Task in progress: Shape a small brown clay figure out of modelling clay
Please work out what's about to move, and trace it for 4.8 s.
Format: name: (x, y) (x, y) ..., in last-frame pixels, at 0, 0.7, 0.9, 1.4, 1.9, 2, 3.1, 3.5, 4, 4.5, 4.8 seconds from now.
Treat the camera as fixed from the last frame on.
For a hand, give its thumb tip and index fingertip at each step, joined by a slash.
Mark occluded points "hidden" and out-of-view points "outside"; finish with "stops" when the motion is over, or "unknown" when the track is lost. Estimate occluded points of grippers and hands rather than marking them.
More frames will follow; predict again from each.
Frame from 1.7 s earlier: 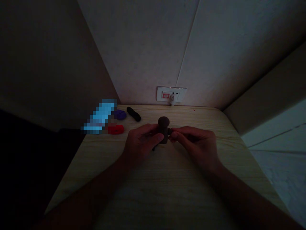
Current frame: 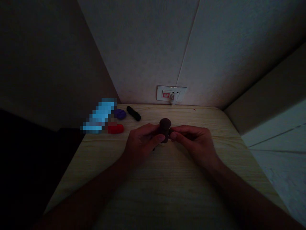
left hand: (166, 136)/(166, 132) (163, 131)/(166, 128) (162, 131)/(167, 133) (162, 131)/(166, 134) (163, 132)/(167, 131) (163, 132)/(168, 132) (162, 132)/(165, 129) (165, 135)/(164, 130) (164, 135)/(165, 130) (164, 133)/(164, 128) (163, 132)/(165, 127)

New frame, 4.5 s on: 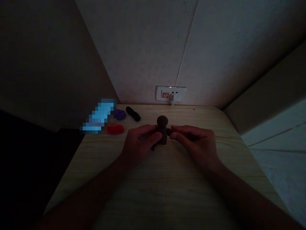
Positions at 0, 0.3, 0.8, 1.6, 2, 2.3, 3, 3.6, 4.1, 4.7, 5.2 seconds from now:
brown clay figure: (163, 130) (162, 130) (161, 126) (164, 126) (172, 121) (172, 123) (174, 127) stops
lump of brown clay: (153, 148) (153, 148) (153, 148) (153, 148) (153, 148) (153, 148) (153, 148) (154, 146) (154, 131) (155, 141) (152, 142)
left hand: (163, 133)/(164, 128) (163, 132)/(164, 127) (162, 129)/(159, 121) (165, 130)/(162, 127) (145, 117)/(148, 117) (146, 120)/(147, 119) (139, 110)/(144, 110) (143, 63)/(150, 73) (158, 135)/(160, 128) (159, 145)/(161, 146) (159, 147)/(160, 145)
right hand: (171, 135)/(171, 129) (171, 135)/(172, 130) (169, 137)/(171, 122) (164, 142)/(171, 120) (170, 131)/(178, 117) (173, 128)/(183, 114) (180, 124)/(183, 126) (148, 149)/(148, 140) (162, 136)/(157, 131) (160, 152)/(157, 144) (162, 150)/(159, 143)

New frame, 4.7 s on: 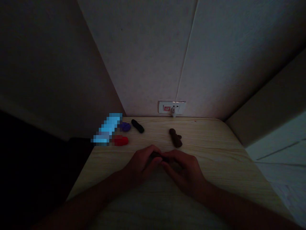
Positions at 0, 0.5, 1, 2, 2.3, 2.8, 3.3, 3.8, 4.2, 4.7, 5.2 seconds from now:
lump of brown clay: (156, 155) (154, 156) (156, 160) (154, 162) (150, 152) (150, 151) (151, 150) (151, 150) (151, 150) (151, 152) (159, 156)
small piece of brown clay: hidden hidden hidden (171, 168) (168, 175) (169, 157) (166, 163) (164, 162) (167, 159) (172, 151) hidden
left hand: (161, 158)/(163, 159) (160, 160)/(161, 158) (163, 165)/(162, 166) (164, 167)/(160, 165) (154, 149)/(154, 146) (159, 160)/(162, 156) (170, 168)/(172, 161) (166, 163)/(173, 162) (154, 154)/(159, 143) (153, 156)/(154, 149) (160, 158)/(165, 162)
right hand: (162, 164)/(159, 157) (164, 163)/(161, 156) (164, 168)/(162, 166) (167, 168)/(167, 171) (168, 177)/(163, 171) (166, 161)/(165, 160) (165, 168)/(166, 159) (163, 171)/(161, 157) (165, 163)/(164, 161) (172, 152)/(165, 150) (166, 162)/(160, 156)

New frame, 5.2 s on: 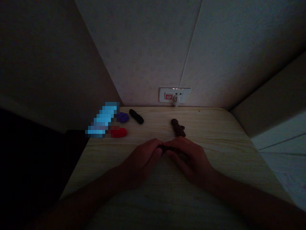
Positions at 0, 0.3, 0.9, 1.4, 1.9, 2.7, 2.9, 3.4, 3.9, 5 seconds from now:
lump of brown clay: (162, 148) (163, 155) (162, 156) (145, 141) (151, 141) (152, 145) (152, 145) hidden hidden hidden
small piece of brown clay: hidden hidden hidden hidden hidden (167, 157) (170, 154) (175, 135) (181, 135) (190, 143)
left hand: (162, 150)/(167, 154) (168, 159)/(166, 165) (163, 154)/(159, 167) (154, 143)/(151, 154) (156, 140)/(158, 140) (157, 146)/(161, 140) (156, 139)/(158, 134) (165, 114)/(169, 116) (182, 138)/(179, 133) (192, 152)/(196, 152)
right hand: (169, 153)/(163, 148) (169, 156)/(167, 159) (166, 163)/(159, 158) (165, 172)/(166, 179) (172, 153)/(156, 147) (164, 160)/(165, 161) (164, 158)/(167, 157) (178, 137)/(172, 130) (180, 139)/(180, 125) (191, 136)/(180, 132)

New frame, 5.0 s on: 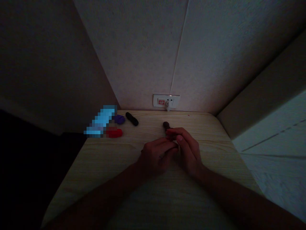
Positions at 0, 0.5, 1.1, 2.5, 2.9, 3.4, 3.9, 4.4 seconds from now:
lump of brown clay: hidden hidden (145, 145) (144, 135) (144, 135) (144, 135) hidden hidden
small piece of brown clay: (175, 142) (173, 137) (138, 119) (168, 142) (170, 138) (172, 142) (171, 140) (169, 141)
left hand: (177, 149)/(181, 150) (169, 139)/(172, 138) (142, 118)/(143, 113) (170, 134)/(168, 147) (172, 140)/(173, 139) (173, 139)/(173, 147) (174, 145)/(171, 140) (174, 149)/(166, 141)
right hand: (177, 136)/(167, 132) (178, 136)/(173, 132) (148, 149)/(143, 143) (165, 145)/(164, 141) (168, 143)/(164, 134) (168, 146)/(171, 141) (171, 146)/(167, 139) (171, 143)/(168, 141)

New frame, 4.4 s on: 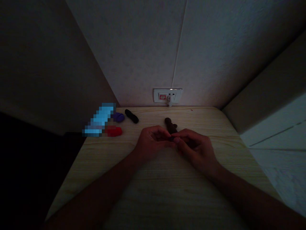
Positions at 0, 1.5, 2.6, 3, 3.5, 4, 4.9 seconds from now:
small piece of brown clay: (172, 138) (170, 137) (173, 141) (167, 134) (170, 136) (173, 138) (173, 136)
left hand: (178, 147)/(169, 138) (173, 134)/(170, 139) (178, 149)/(170, 140) (169, 129)/(173, 136) (173, 138)/(172, 126) (178, 144)/(173, 138) (175, 137)/(173, 138)
right hand: (174, 140)/(171, 138) (176, 140)/(173, 130) (178, 140)/(175, 131) (180, 138)/(175, 131) (174, 140)/(171, 134) (176, 140)/(173, 138) (173, 140)/(174, 138)

